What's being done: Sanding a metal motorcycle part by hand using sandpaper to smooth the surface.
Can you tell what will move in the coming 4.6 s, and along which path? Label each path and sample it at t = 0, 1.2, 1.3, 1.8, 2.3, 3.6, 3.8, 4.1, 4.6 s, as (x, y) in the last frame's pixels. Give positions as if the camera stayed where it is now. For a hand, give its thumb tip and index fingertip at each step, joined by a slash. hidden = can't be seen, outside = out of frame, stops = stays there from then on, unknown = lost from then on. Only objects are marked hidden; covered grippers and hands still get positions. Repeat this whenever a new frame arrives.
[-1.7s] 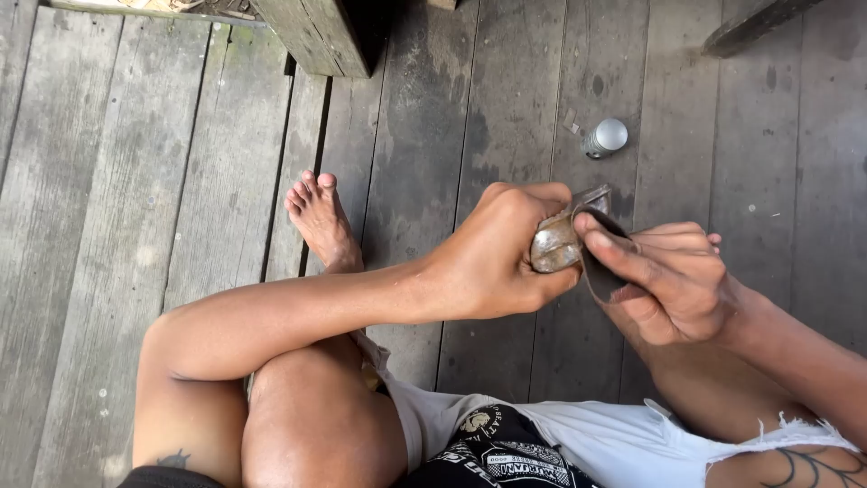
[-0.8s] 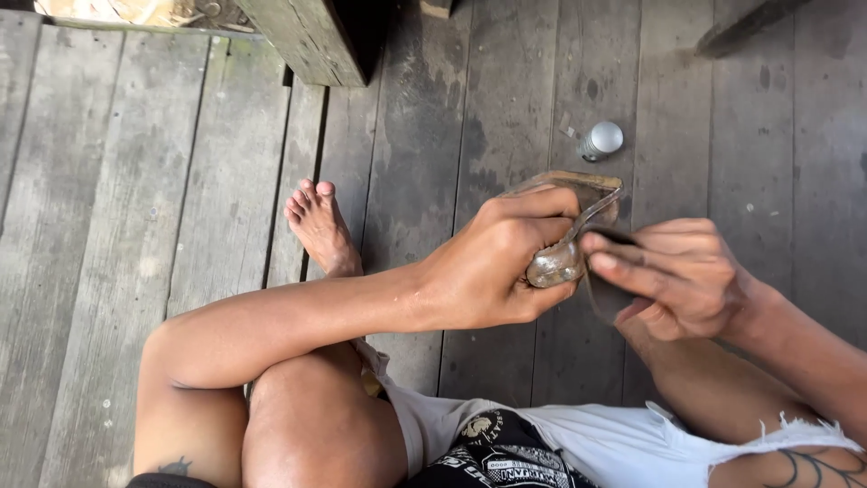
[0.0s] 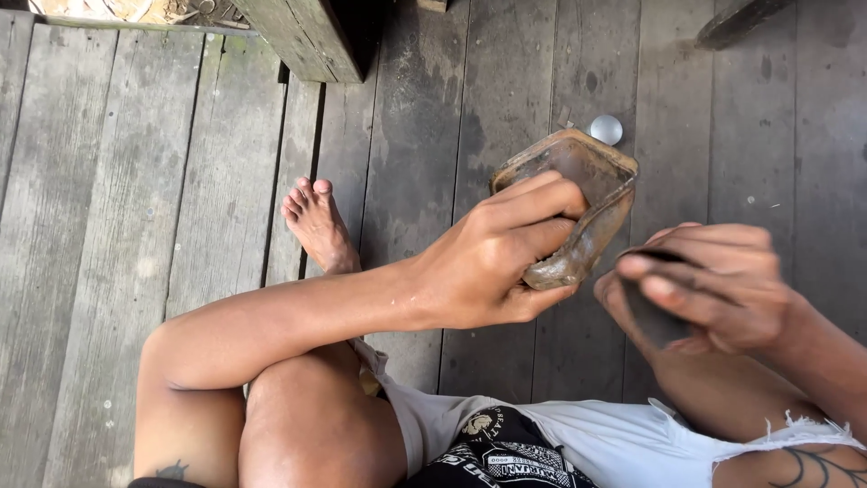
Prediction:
rusty metal motorcycle cover: (569, 207) (553, 176) (556, 174) (551, 179) (552, 185) (621, 318) (630, 348) (640, 321) (616, 199)
reddish-brown sandpaper piece: (657, 298) (592, 269) (602, 250) (610, 233) (650, 247) (729, 248) (738, 277) (751, 232) (756, 162)
left hand: (570, 281)/(561, 260) (574, 266)/(556, 244) (571, 262)/(561, 244) (568, 260)/(562, 241) (563, 257)/(560, 245) (581, 384)/(566, 331) (580, 417)/(600, 358) (585, 372)/(618, 298) (639, 301)/(605, 133)
right hand: (639, 329)/(643, 284) (601, 294)/(585, 265) (625, 273)/(607, 244) (631, 254)/(616, 226) (647, 260)/(630, 234) (698, 305)/(680, 260) (725, 337)/(704, 266) (721, 295)/(699, 258) (695, 200)/(709, 197)

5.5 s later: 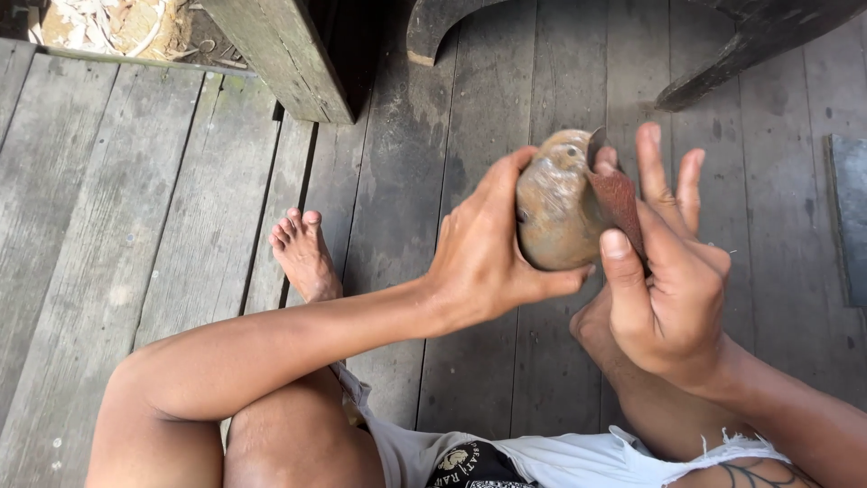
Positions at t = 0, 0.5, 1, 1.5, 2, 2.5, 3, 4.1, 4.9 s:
rusty metal motorcycle cover: (558, 203) (524, 175) (539, 180) (533, 188) (507, 171) (535, 200) (539, 200) (518, 186) (572, 246)
reddish-brown sandpaper piece: (616, 201) (586, 209) (598, 213) (591, 207) (577, 207) (589, 205) (591, 207) (583, 223) (760, 168)
left hand: (578, 271)/(527, 148) (555, 247)/(490, 134) (560, 254)/(503, 134) (557, 256)/(499, 137) (534, 236)/(476, 128) (557, 267)/(511, 155) (560, 266)/(523, 151) (540, 252)/(494, 144) (590, 330)/(556, 182)
right hand: (608, 237)/(600, 179) (595, 245)/(578, 186) (602, 246)/(600, 173) (598, 242)/(594, 175) (594, 242)/(577, 183) (591, 233)/(594, 165) (591, 240)/(603, 165) (604, 261)/(578, 207) (776, 200)/(750, 173)

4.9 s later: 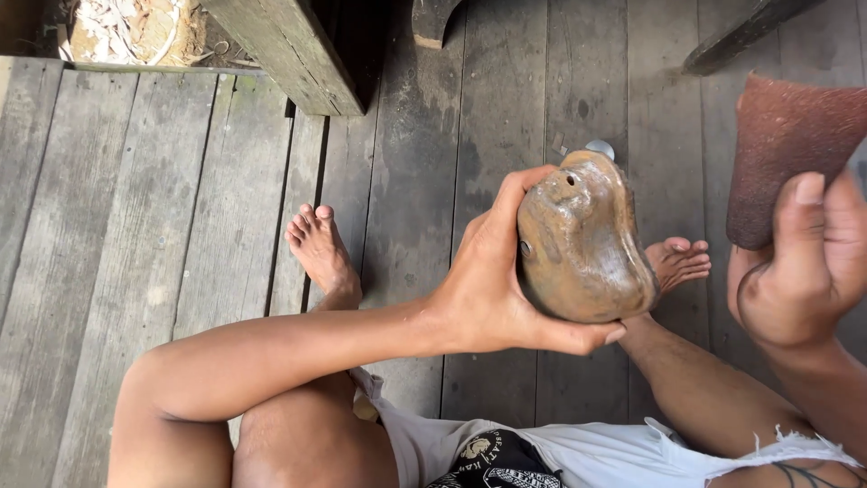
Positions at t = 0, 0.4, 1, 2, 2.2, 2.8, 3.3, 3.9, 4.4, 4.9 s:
rusty metal motorcycle cover: (583, 240) (585, 261) (589, 273) (550, 284) (554, 271) (556, 232) (537, 200) (536, 200) (538, 203) (558, 239)
reddish-brown sandpaper piece: (788, 149) (758, 173) (762, 172) (614, 245) (638, 240) (599, 246) (565, 230) (557, 198) (566, 205) (722, 150)
left hand: (603, 328)/(564, 174) (599, 356)/(590, 202) (597, 370)/(599, 227) (554, 355)/(566, 248) (548, 345)/(567, 209) (555, 313)/(523, 169) (530, 270)/(499, 147) (543, 264)/(493, 169) (536, 270)/(489, 165) (550, 309)/(533, 190)
right hand: (806, 183)/(778, 155) (771, 204)/(739, 190) (774, 203)/(741, 202) (602, 275)/(599, 253) (621, 276)/(614, 246) (597, 279)/(585, 237) (585, 271)/(572, 206) (563, 233)/(563, 171) (580, 243)/(564, 185) (730, 185)/(731, 111)

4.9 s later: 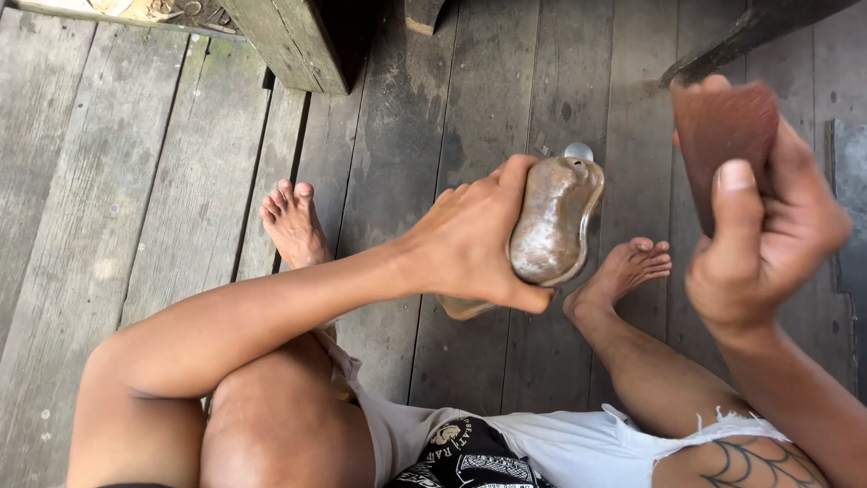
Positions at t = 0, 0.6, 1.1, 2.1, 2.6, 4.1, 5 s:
rusty metal motorcycle cover: (553, 222) (550, 244) (549, 250) (551, 258) (569, 265) (553, 244) (552, 248)
reddish-brown sandpaper piece: (725, 140) (636, 210) (631, 227) (633, 212) (647, 226) (624, 211) (627, 213)
left hand: (539, 292)/(531, 172) (534, 316)/(554, 183) (534, 326)/(530, 197) (551, 333)/(542, 227) (564, 343)/(562, 221) (537, 318)/(528, 200) (532, 324)/(534, 196)
right hand: (729, 175)/(738, 101) (618, 248)/(605, 231) (609, 253)/(588, 247) (617, 258)/(605, 232) (625, 282)/(619, 246) (615, 256)/(590, 247) (619, 259)/(593, 253)

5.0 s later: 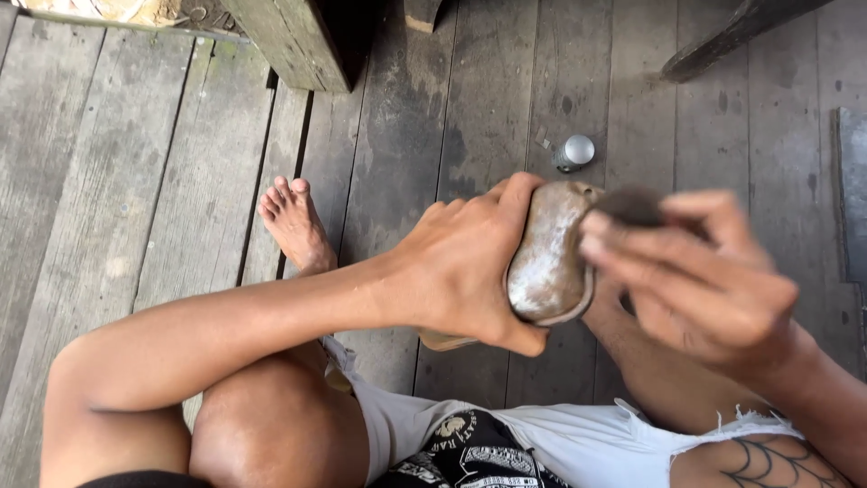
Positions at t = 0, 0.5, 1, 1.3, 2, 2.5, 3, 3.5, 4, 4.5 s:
rusty metal motorcycle cover: (551, 253) (555, 254) (550, 253) (552, 249) (577, 250) (601, 313) (605, 313) (561, 231) (557, 248) (557, 253)
reddish-brown sandpaper piece: (629, 214) (642, 207) (621, 222) (617, 223) (802, 124) (749, 165) (730, 176) (667, 207) (630, 227) (628, 227)
left hand: (533, 333)/(531, 200) (541, 334)/(534, 204) (538, 330)/(520, 217) (540, 325)/(516, 210) (553, 344)/(558, 175) (572, 410)/(602, 219) (572, 407)/(603, 218) (547, 313)/(540, 164) (545, 327)/(542, 189) (542, 335)/(538, 204)
right hand: (622, 262)/(594, 257) (628, 241)/(601, 235) (611, 273)/(591, 248) (608, 275)/(584, 257) (752, 177)/(745, 159) (720, 210)/(717, 181) (698, 225)/(698, 187) (640, 258)/(619, 251) (611, 273)/(591, 263) (614, 264)/(593, 259)

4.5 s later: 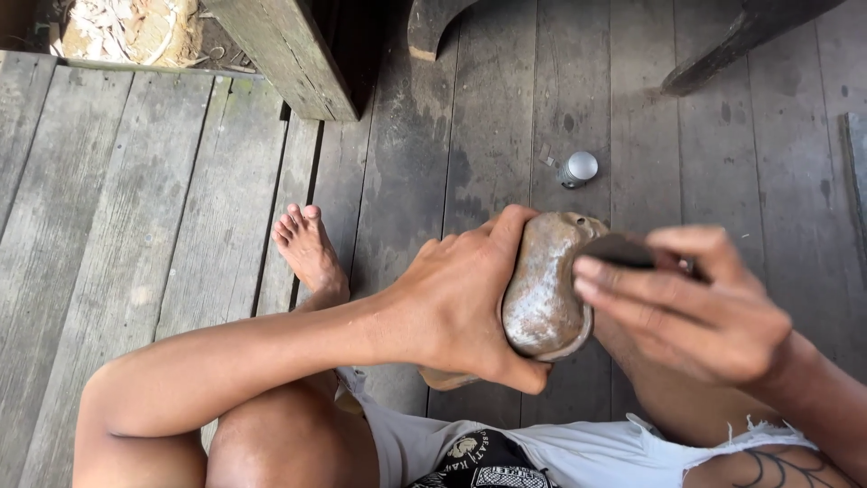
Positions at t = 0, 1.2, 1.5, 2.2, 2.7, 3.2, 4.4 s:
rusty metal motorcycle cover: (549, 286) (547, 298) (550, 297) (551, 301) (552, 305) (554, 300) (569, 331)
reddish-brown sandpaper piece: (620, 258) (604, 257) (609, 242) (618, 256) (619, 253) (620, 239) (724, 164)
left hand: (536, 371)/(528, 236) (531, 376)/(525, 248) (538, 379)/(517, 261) (540, 383)/(520, 274) (539, 388)/(518, 274) (542, 383)/(521, 271) (535, 433)/(563, 241)
right hand: (608, 294)/(586, 291) (601, 303)/(572, 291) (603, 289)/(572, 277) (603, 292)/(578, 276) (612, 308)/(583, 291) (603, 287)/(581, 282) (700, 219)/(703, 186)

